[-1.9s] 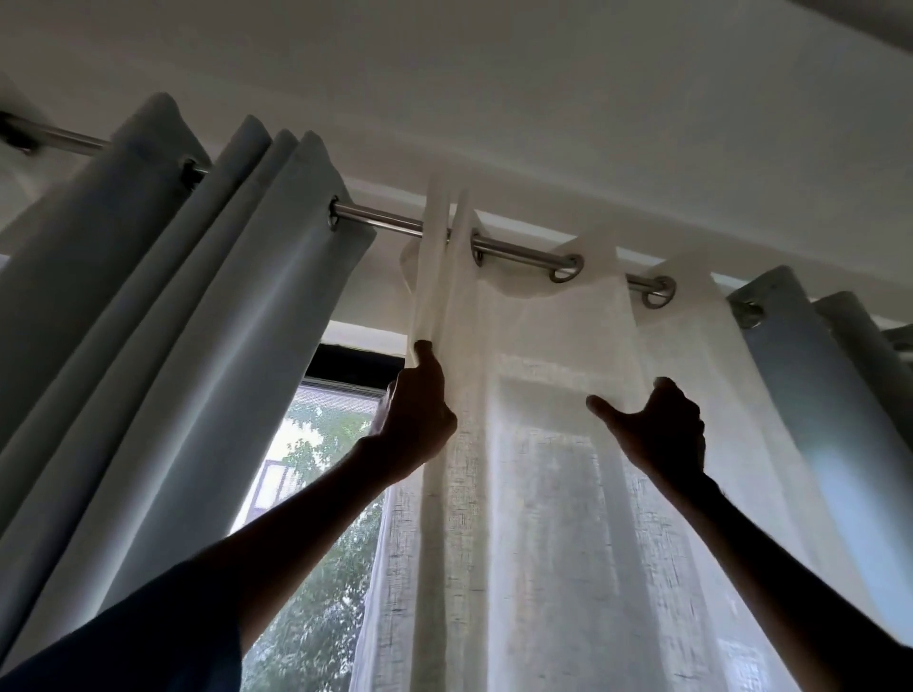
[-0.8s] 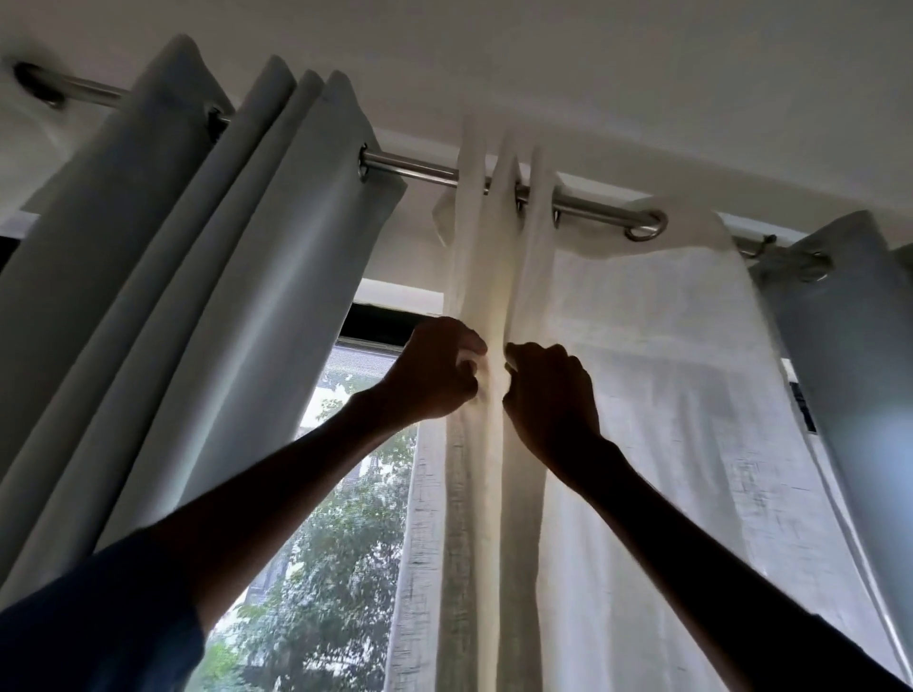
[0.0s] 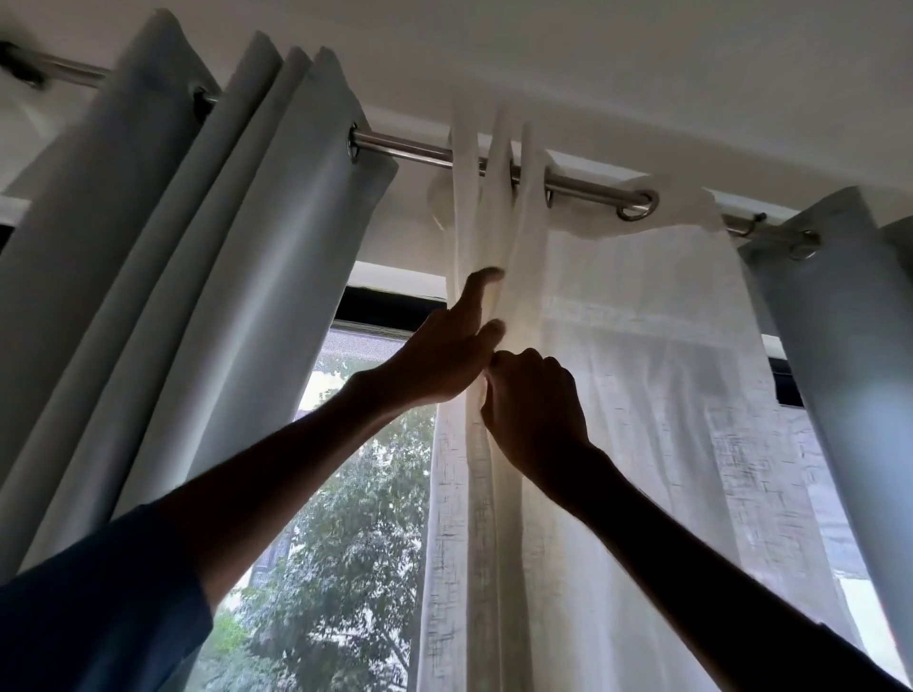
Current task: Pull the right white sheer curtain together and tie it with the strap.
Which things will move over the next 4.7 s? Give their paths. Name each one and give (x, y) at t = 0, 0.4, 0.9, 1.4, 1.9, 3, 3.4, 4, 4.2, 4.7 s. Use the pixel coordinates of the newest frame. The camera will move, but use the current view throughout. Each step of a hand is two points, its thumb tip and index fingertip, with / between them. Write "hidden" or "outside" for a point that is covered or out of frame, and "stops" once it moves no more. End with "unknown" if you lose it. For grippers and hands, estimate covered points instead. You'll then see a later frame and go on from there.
white sheer curtain: (599, 428) (613, 430) (588, 419) (569, 434) (494, 446) (511, 467) (498, 478) (499, 514) (492, 536) (493, 561)
left hand: (497, 318)/(509, 270) (519, 335)/(498, 355) (482, 353)/(506, 345) (483, 353)/(504, 342) (446, 338)/(451, 354) (492, 360)/(522, 335) (502, 338)/(535, 316) (497, 323)/(538, 308) (497, 325)/(540, 310) (495, 362)/(526, 352)
right hand: (492, 385)/(493, 385) (493, 366)/(493, 387) (639, 373)/(734, 355) (628, 366)/(629, 373) (483, 344)/(478, 362) (556, 373)/(560, 367) (513, 354)/(492, 372) (528, 360)/(501, 372) (510, 397)/(490, 409) (513, 421)/(493, 426)

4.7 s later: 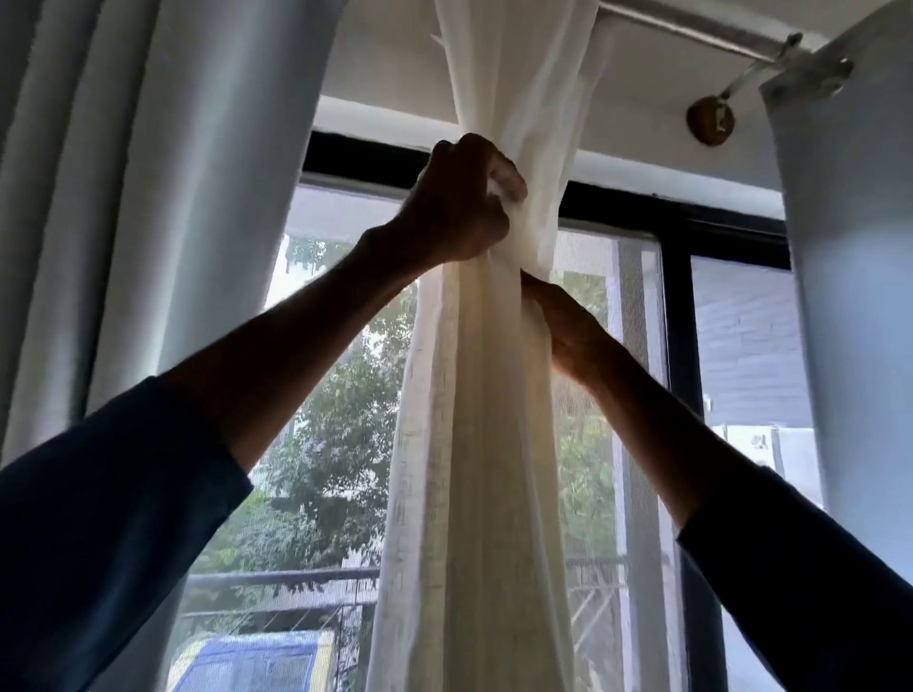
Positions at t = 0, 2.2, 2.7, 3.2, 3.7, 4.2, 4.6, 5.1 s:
white sheer curtain: (482, 399) outside outside outside outside outside outside outside
left hand: (487, 205)/(520, 195) outside unknown
right hand: (504, 273)/(483, 279) outside unknown

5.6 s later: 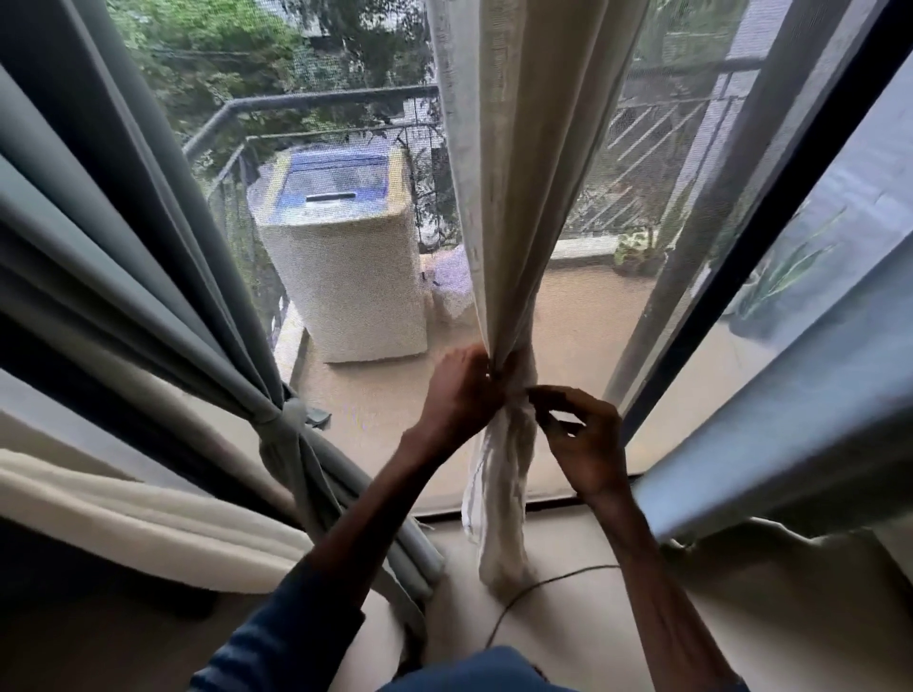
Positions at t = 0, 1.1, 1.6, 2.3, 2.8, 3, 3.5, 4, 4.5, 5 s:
white sheer curtain: (514, 243) (494, 238) (494, 246) (538, 245) (508, 238) (508, 243) (501, 247) stops
white fabric strap: hidden (498, 497) (607, 415) hidden hidden hidden (473, 448) (492, 421) (489, 415) (530, 403)
left hand: (515, 357)/(485, 381) (502, 348)/(465, 373) (494, 379)/(461, 401) (521, 416)/(512, 420) (491, 386)/(472, 397) (494, 373)/(462, 389) (489, 360)/(489, 362) (486, 360)/(470, 363) (490, 361)/(486, 352) (498, 381)/(517, 383)
right hand: (538, 414)/(532, 392) (506, 443)/(484, 457) (638, 407)/(637, 422) (547, 325)/(532, 323) (515, 361)/(496, 366) (531, 392)/(524, 392) (468, 434)/(493, 412) (498, 429)/(499, 415) (482, 429)/(480, 416) (557, 393)/(552, 382)

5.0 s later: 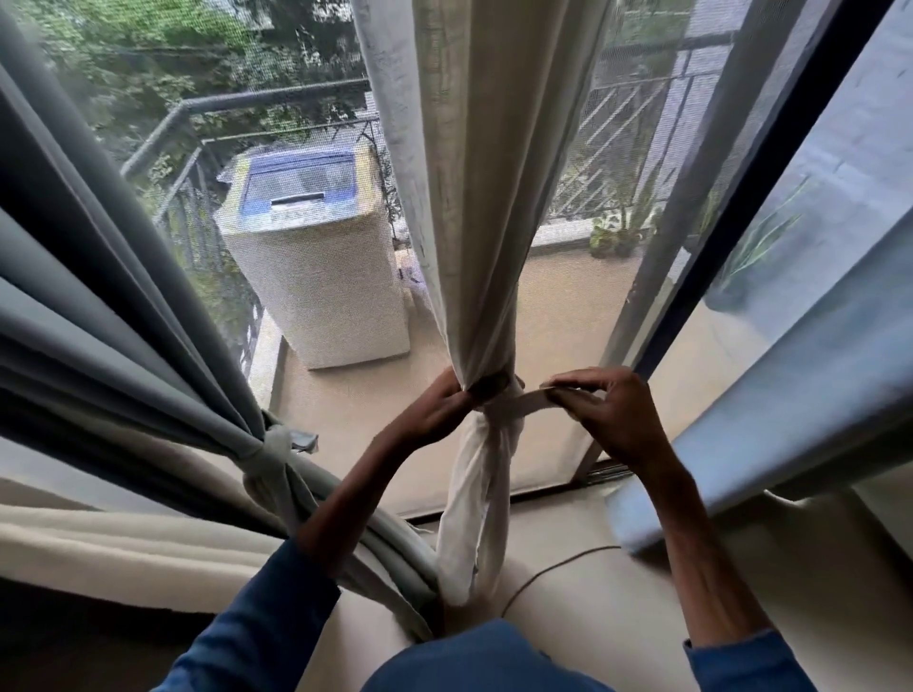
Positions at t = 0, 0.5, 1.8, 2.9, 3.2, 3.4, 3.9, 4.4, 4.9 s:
white sheer curtain: (478, 243) (488, 259) (466, 250) (474, 251) (482, 247) (474, 244) (475, 250) (469, 253) (464, 253)
white fabric strap: (525, 404) (503, 418) (482, 427) (526, 395) (515, 374) (492, 377) (484, 384) (486, 395) (478, 390)
left hand: (490, 383)/(509, 384) (514, 417)/(507, 397) (493, 372)/(473, 386) (472, 400)/(488, 390) (478, 403)/(488, 392) (469, 399)/(483, 386) (456, 394)/(472, 390) (469, 394)/(490, 396) (461, 386)/(467, 392)
right hand: (551, 391)/(545, 380) (515, 393)/(513, 387) (450, 444)/(480, 418) (550, 383)/(566, 386) (519, 372)/(527, 366) (504, 377)/(501, 362) (491, 384)/(475, 365) (499, 423)/(494, 397) (490, 424)/(475, 364)

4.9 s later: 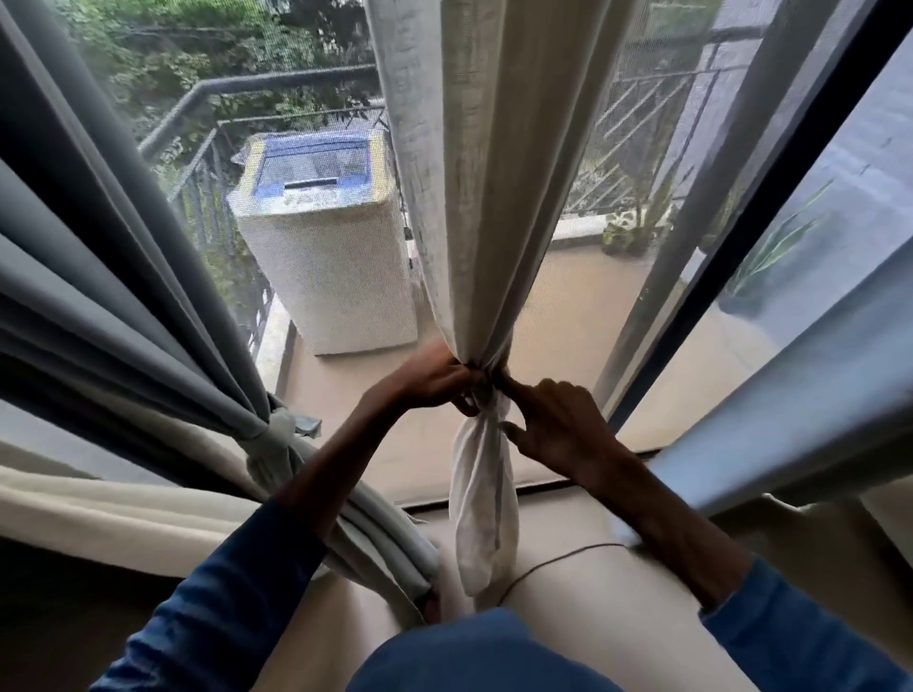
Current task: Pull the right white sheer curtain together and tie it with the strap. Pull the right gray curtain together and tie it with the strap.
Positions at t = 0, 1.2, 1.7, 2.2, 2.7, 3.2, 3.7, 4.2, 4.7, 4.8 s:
white sheer curtain: (482, 243) (508, 218) (492, 212) hidden hidden hidden hidden hidden hidden hidden
white fabric strap: (488, 382) (515, 379) (499, 399) (499, 399) (499, 399) (499, 399) (499, 399) hidden hidden hidden
left hand: (472, 378)/(477, 385) (498, 375)/(505, 372) (510, 383)/(482, 378) (601, 471)/(595, 475) (702, 555)/(693, 530) outside outside unknown
right hand: (499, 417)/(487, 357) (524, 403)/(520, 373) (551, 409)/(547, 392) (621, 466)/(614, 455) (758, 548)/(749, 542) outside outside unknown

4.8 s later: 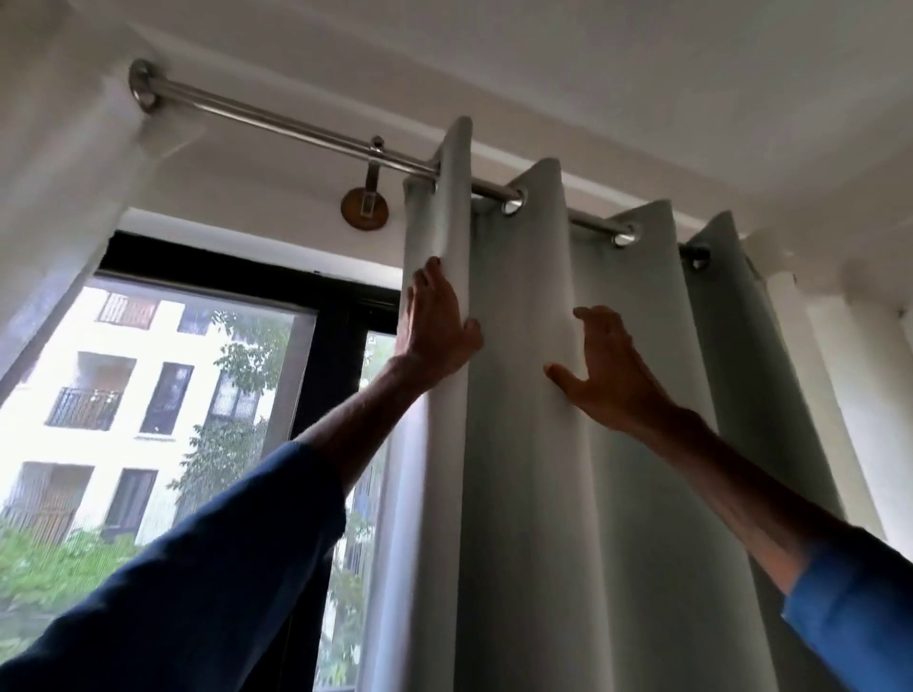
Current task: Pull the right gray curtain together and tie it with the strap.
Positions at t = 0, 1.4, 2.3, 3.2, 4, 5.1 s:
gray eyelet curtain: (571, 442) (521, 370) (560, 373) (557, 419) (550, 415) (514, 418)
left hand: (470, 326)/(435, 271) (429, 275)/(408, 259) (475, 283)/(462, 293) (497, 285)/(474, 296) (460, 326)/(453, 315) (450, 329)/(450, 321)
right hand: (548, 367)/(581, 309) (415, 295)/(444, 322) (485, 285)/(482, 290) (480, 329)/(483, 321) (608, 354)/(634, 357) (505, 310)/(518, 309)

